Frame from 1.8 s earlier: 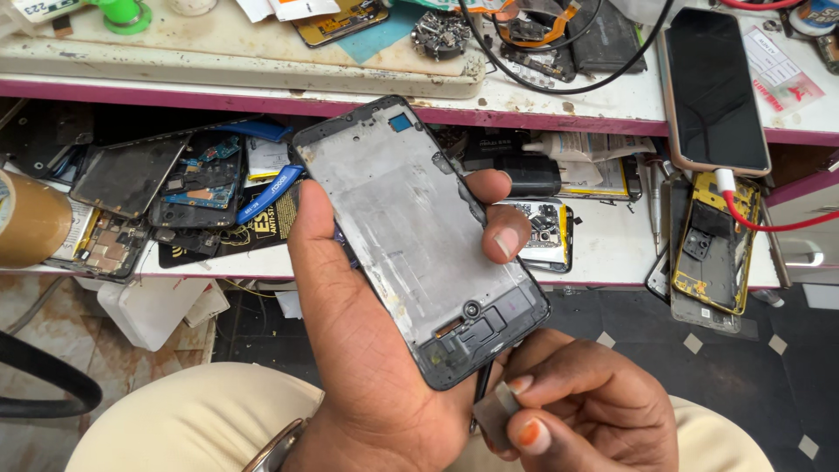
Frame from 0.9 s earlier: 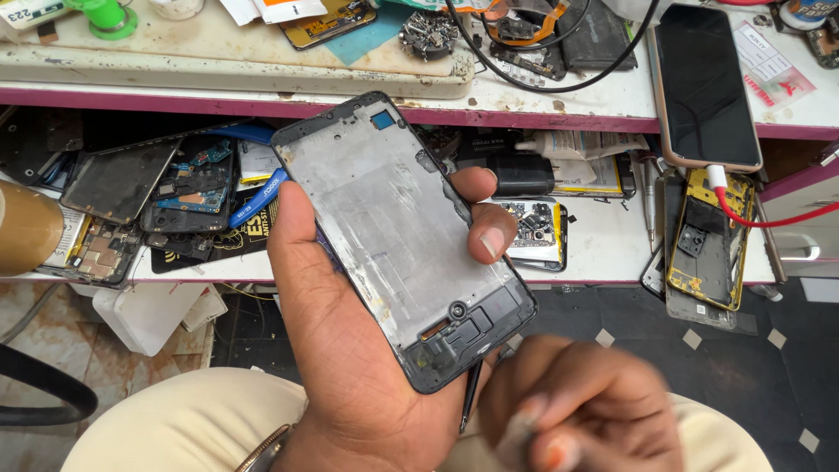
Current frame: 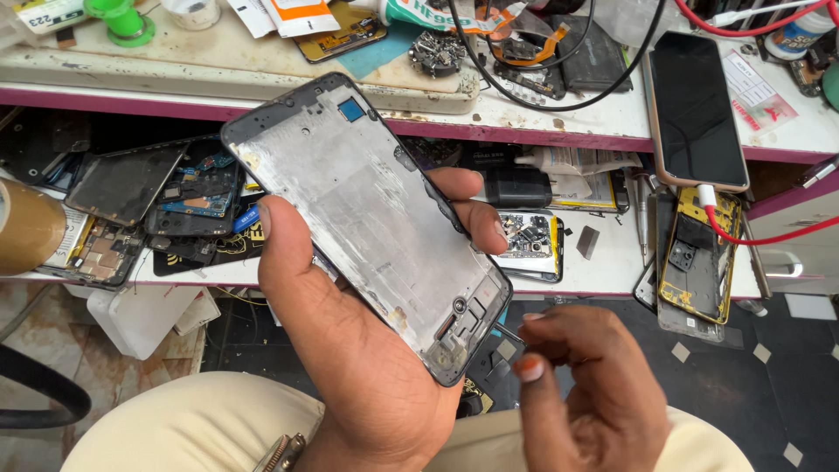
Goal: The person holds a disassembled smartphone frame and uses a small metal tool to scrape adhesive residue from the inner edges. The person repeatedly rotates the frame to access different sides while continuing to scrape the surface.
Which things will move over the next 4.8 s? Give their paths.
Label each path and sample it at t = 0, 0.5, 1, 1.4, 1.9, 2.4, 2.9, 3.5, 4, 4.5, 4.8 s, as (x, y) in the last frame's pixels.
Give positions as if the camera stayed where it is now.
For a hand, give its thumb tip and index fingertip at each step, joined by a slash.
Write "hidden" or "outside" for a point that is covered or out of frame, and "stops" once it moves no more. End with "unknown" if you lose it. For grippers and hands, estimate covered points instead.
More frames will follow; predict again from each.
disassembled smartphone frame: (374, 228) (431, 254) (278, 206) (339, 213) (389, 220) (511, 256) (463, 230) (411, 190) (477, 201) (488, 206) (499, 204)
black tweezers: (506, 333) hidden hidden hidden hidden hidden hidden (624, 362) (578, 379) (532, 397) (535, 398)
left hand: (254, 210)/(392, 140) (354, 315)/(500, 202) (109, 267)/(332, 148) (185, 215)/(392, 148) (249, 216)/(477, 191) (432, 218)/(596, 258) (334, 200)/(545, 200) (294, 153)/(515, 191) (366, 153)/(571, 187) (390, 165)/(573, 196) (397, 171)/(574, 207)
right hand: (530, 350)/(537, 329) (533, 346)/(545, 348) (568, 338)/(553, 340) (533, 347)/(541, 337) (531, 341)/(528, 329) (516, 352)/(520, 286) (543, 328)/(540, 294) (621, 388)/(636, 322) (492, 399)/(495, 396) (468, 399)/(472, 395) (475, 402)/(472, 393)

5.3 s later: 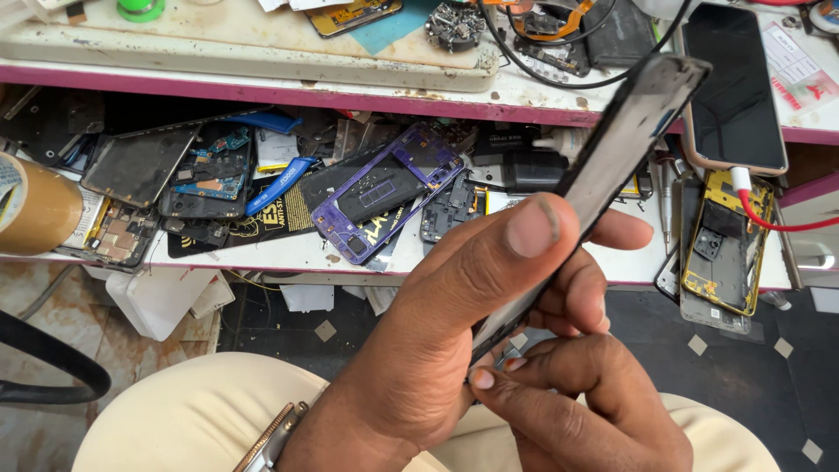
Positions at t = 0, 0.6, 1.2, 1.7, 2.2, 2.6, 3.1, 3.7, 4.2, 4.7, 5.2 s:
disassembled smartphone frame: (596, 190) (511, 196) (476, 176) (494, 178) (487, 184) (468, 180) (452, 177) (382, 162) (247, 197) (257, 187) (257, 195)
black tweezers: hidden hidden (473, 382) (552, 387) hidden hidden hidden (528, 376) (622, 400) (495, 378) (502, 386)
left hand: (540, 189)/(626, 244) (410, 128)/(599, 210) (367, 133)/(576, 191) (389, 115)/(599, 181) (385, 108)/(595, 177) (359, 122)/(586, 177) (334, 126)/(573, 178) (238, 206)/(508, 159) unknown
right hand: (473, 400)/(481, 391) (486, 433)/(495, 398) (483, 399)/(493, 377) (481, 387)/(486, 379) (472, 402)/(479, 379) (474, 392)/(478, 378) (487, 384)/(498, 380) (509, 370)/(516, 348) (636, 411)/(668, 321) (543, 414)/(539, 379) (552, 427)/(530, 395)

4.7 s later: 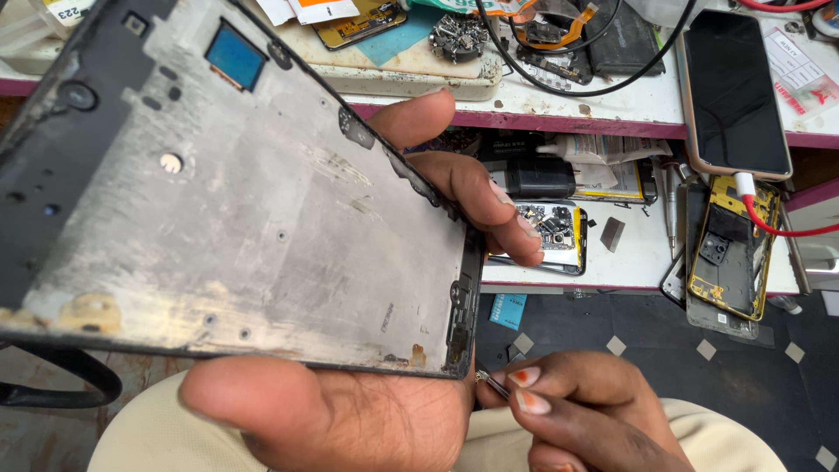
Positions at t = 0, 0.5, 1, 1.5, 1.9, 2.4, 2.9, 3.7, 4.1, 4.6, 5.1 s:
disassembled smartphone frame: (256, 216) (255, 224) (267, 225) (269, 270) (262, 270) (268, 264) (286, 281) (271, 258) (271, 263) (296, 276) (352, 289)
black tweezers: (501, 391) (507, 399) (501, 405) (479, 399) (480, 396) (486, 392) (494, 392) (512, 378) (524, 391) (520, 401) (508, 391)
right hand: (550, 428)/(546, 391) (558, 441)/(535, 408) (532, 449)/(535, 410) (523, 438)/(506, 412) (511, 430)/(497, 402) (522, 425)/(503, 399) (530, 418)/(516, 396) (524, 434)/(532, 392) (573, 429)/(552, 387) (565, 438)/(551, 404) (551, 418)/(540, 389)

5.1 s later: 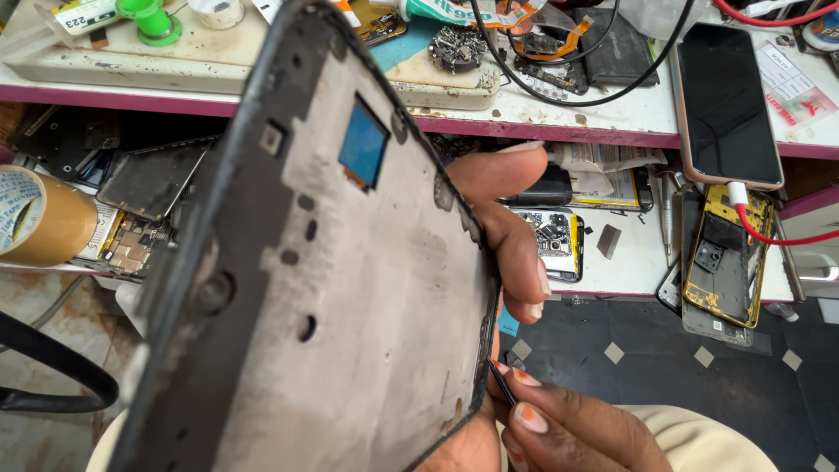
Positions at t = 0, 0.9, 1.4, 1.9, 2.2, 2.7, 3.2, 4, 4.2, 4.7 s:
disassembled smartphone frame: (354, 288) (325, 271) (330, 270) (399, 304) (337, 284) (416, 293) (415, 318) (378, 297) (395, 243) (440, 226)
black tweezers: (506, 392) (518, 399) (511, 397) (509, 377) (488, 394) (516, 353) (518, 407) (511, 427) (531, 372) (586, 420)
left hand: (276, 189)/(481, 155) (301, 171)/(490, 144) (308, 170)/(492, 138) (386, 221)/(529, 188) (315, 197)/(500, 175) (424, 212)/(535, 182) (443, 231)/(549, 198) (398, 202)/(556, 184) (393, 191)/(562, 168) (423, 273)/(539, 141)
right hand: (549, 419)/(538, 390) (563, 422)/(543, 394) (542, 433)/(539, 397) (530, 414)/(528, 388) (518, 407)/(513, 380) (537, 397)/(546, 367) (535, 417)/(545, 382) (523, 423)/(537, 397) (551, 401)/(570, 381) (578, 398)/(598, 381)

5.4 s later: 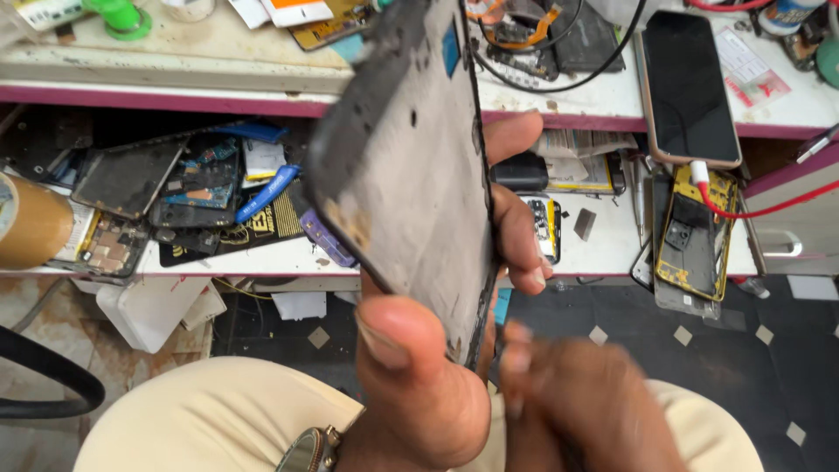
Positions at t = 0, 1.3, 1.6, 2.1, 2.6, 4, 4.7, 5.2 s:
disassembled smartphone frame: (419, 184) (417, 236) (441, 208) (595, 179) (455, 207) (382, 219) (320, 192) (308, 188)
black tweezers: (497, 361) (500, 376) (481, 379) (603, 446) (509, 355) (556, 347) (609, 387) (550, 354)
right hand: (514, 379)/(533, 375) (517, 407)/(534, 397) (513, 421)/(514, 387) (520, 381)/(533, 382) (517, 388)/(537, 374) (564, 403)/(566, 366) (582, 385)/(579, 343) (544, 371)/(544, 331)

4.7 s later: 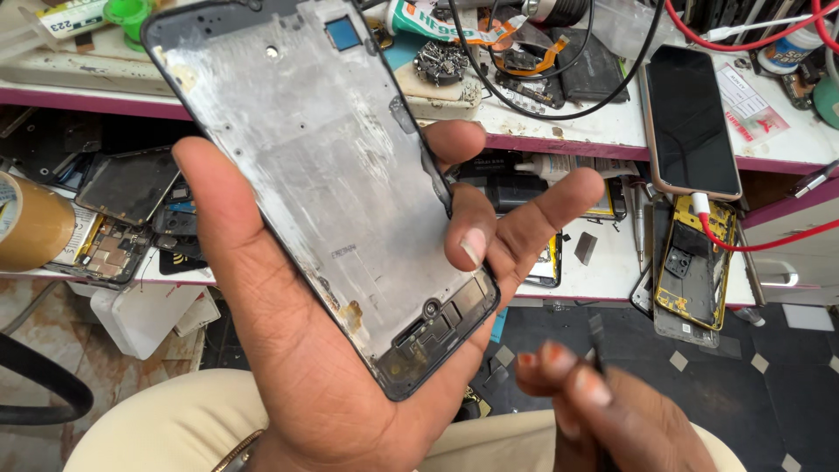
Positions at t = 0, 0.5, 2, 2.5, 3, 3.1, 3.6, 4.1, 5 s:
disassembled smartphone frame: (334, 197) (322, 192) (425, 217) (552, 231) (391, 192) (392, 196) (452, 219) (431, 214) (411, 232)
black tweezers: (600, 400) (547, 365) (544, 292) (561, 318) (557, 280) (558, 282) (552, 303) (560, 297) (625, 366)
left hand: (176, 170)/(460, 153) (166, 169)/(449, 148) (321, 154)/(504, 205) (505, 273)/(570, 269) (259, 135)/(505, 195) (258, 138)/(508, 195) (348, 145)/(533, 229) (311, 144)/(533, 221) (284, 130)/(504, 204)
right hand: (574, 398)/(572, 355) (540, 382)/(542, 342) (586, 321)/(587, 299) (573, 338)/(569, 332) (597, 339)/(575, 341) (594, 339)/(572, 347) (585, 337)/(586, 321) (595, 336)/(574, 317) (666, 386)/(652, 345)

